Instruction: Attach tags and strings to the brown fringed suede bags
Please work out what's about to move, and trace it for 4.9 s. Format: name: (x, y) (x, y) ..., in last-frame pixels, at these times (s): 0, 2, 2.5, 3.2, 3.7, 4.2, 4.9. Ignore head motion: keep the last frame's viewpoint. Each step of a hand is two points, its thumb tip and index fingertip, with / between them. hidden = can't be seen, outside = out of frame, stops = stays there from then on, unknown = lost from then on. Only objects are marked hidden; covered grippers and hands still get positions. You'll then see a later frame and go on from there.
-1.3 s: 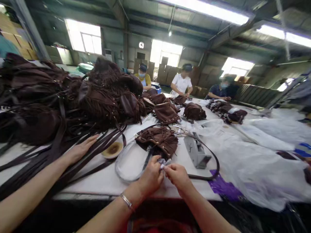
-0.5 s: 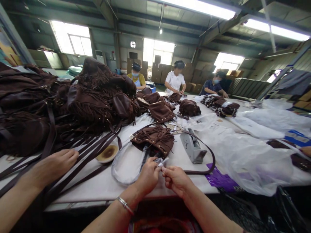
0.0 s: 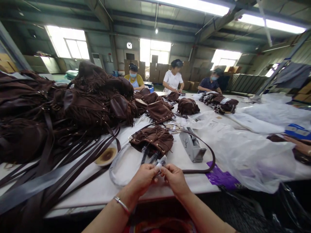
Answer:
brown fringed suede bag: (152, 140) (138, 139) (152, 134) (162, 133) (159, 131) (158, 133) (155, 146)
brown shoulder strap with clasps: (211, 152) (176, 116) (181, 120) stops
left hand: (163, 167)/(162, 175) (126, 189)/(138, 180) (140, 177)/(141, 174) (156, 137)/(152, 130) (152, 126)/(150, 122) unknown
right hand: (161, 167)/(163, 174) (157, 125)/(154, 120) (162, 131)/(157, 131) (165, 165)/(168, 169) (156, 138)/(156, 128) (170, 144)/(169, 132) (178, 156)/(172, 149)

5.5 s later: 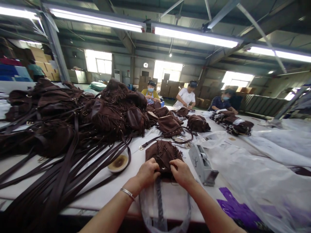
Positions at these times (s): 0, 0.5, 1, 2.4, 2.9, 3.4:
left hand: (158, 174)/(159, 174) (144, 160)/(141, 155) (172, 174)/(174, 180) (162, 171)/(164, 173) (162, 166)/(163, 168) (163, 164)/(165, 166)
right hand: (174, 165)/(169, 164) (165, 166)/(164, 167) (177, 190)/(168, 186) (174, 169)/(171, 164) (179, 177)/(177, 182) (173, 171)/(171, 176)

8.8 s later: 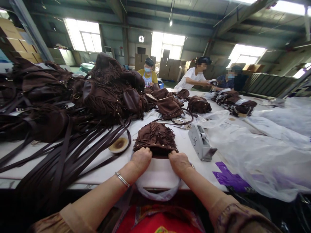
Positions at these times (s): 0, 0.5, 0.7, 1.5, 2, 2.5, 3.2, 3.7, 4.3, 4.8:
right hand: (174, 158)/(171, 158) (175, 158)/(172, 159) (174, 158)/(173, 160) (164, 165)/(167, 156) (163, 162)/(165, 153) (160, 164)/(162, 155) (162, 139)/(162, 136) (162, 148)/(160, 149) (163, 156)/(162, 162) (158, 157)/(160, 160)

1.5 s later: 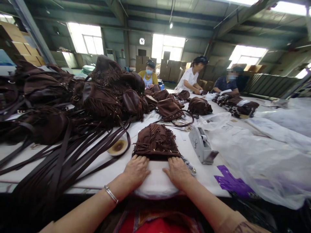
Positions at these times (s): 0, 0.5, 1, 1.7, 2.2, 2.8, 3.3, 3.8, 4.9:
left hand: (150, 170)/(150, 160) (144, 161)/(149, 156) (146, 163)/(150, 158) (158, 162)/(160, 166) (155, 146)/(159, 151) (157, 150)/(162, 153) (155, 148)/(162, 154) (161, 152)/(162, 156) (161, 152)/(164, 157)
right hand: (163, 168)/(167, 159) (163, 166)/(165, 156) (160, 167)/(161, 158) (161, 142)/(161, 138) (161, 151)/(159, 152) (163, 159)/(162, 165) (157, 160)/(160, 164) (157, 165)/(160, 172) (154, 162)/(158, 165)

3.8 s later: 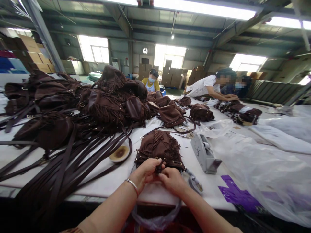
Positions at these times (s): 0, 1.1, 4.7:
right hand: (159, 173)/(162, 181) (156, 170)/(160, 173) (302, 229)/(294, 232)

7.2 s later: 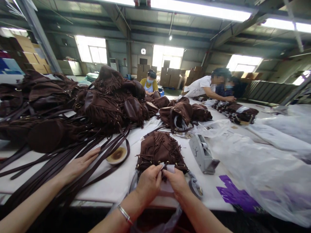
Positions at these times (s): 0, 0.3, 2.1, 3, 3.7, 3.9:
white wrapping paper piece: (168, 171) (165, 177) (162, 169) (161, 175) stops
clear tape piece: hidden hidden hidden (211, 155) (214, 168) (197, 174)
left hand: (162, 172)/(165, 169) (160, 165)/(161, 168) (167, 170)/(167, 173) (164, 167)/(165, 173) stops
right hand: (162, 170)/(161, 168) (162, 169)/(161, 168) (158, 186)/(158, 173) (214, 149)/(214, 153) (216, 171)/(219, 176) (197, 174)/(200, 181)

